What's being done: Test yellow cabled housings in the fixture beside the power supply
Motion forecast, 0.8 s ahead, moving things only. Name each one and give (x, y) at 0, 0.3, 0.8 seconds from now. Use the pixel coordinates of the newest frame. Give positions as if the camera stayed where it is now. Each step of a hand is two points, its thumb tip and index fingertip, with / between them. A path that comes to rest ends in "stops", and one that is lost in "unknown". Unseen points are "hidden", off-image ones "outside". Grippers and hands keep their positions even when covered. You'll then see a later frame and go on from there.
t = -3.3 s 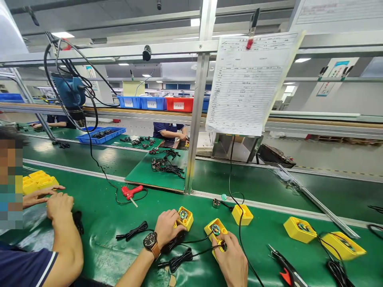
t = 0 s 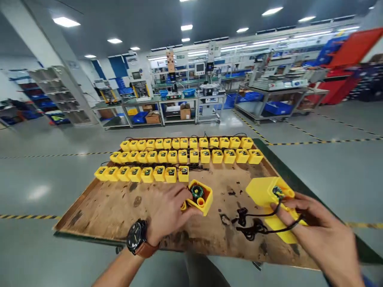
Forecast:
yellow housings with black cables: (199, 198) (221, 181) (224, 174)
yellow housings with black cables: (274, 203) (276, 192) (273, 192)
left hand: (206, 210)/(190, 201) (222, 184)/(214, 183) (225, 177)/(218, 174)
right hand: (277, 206)/(283, 205) (277, 189)/(280, 198) (277, 199)/(278, 196)

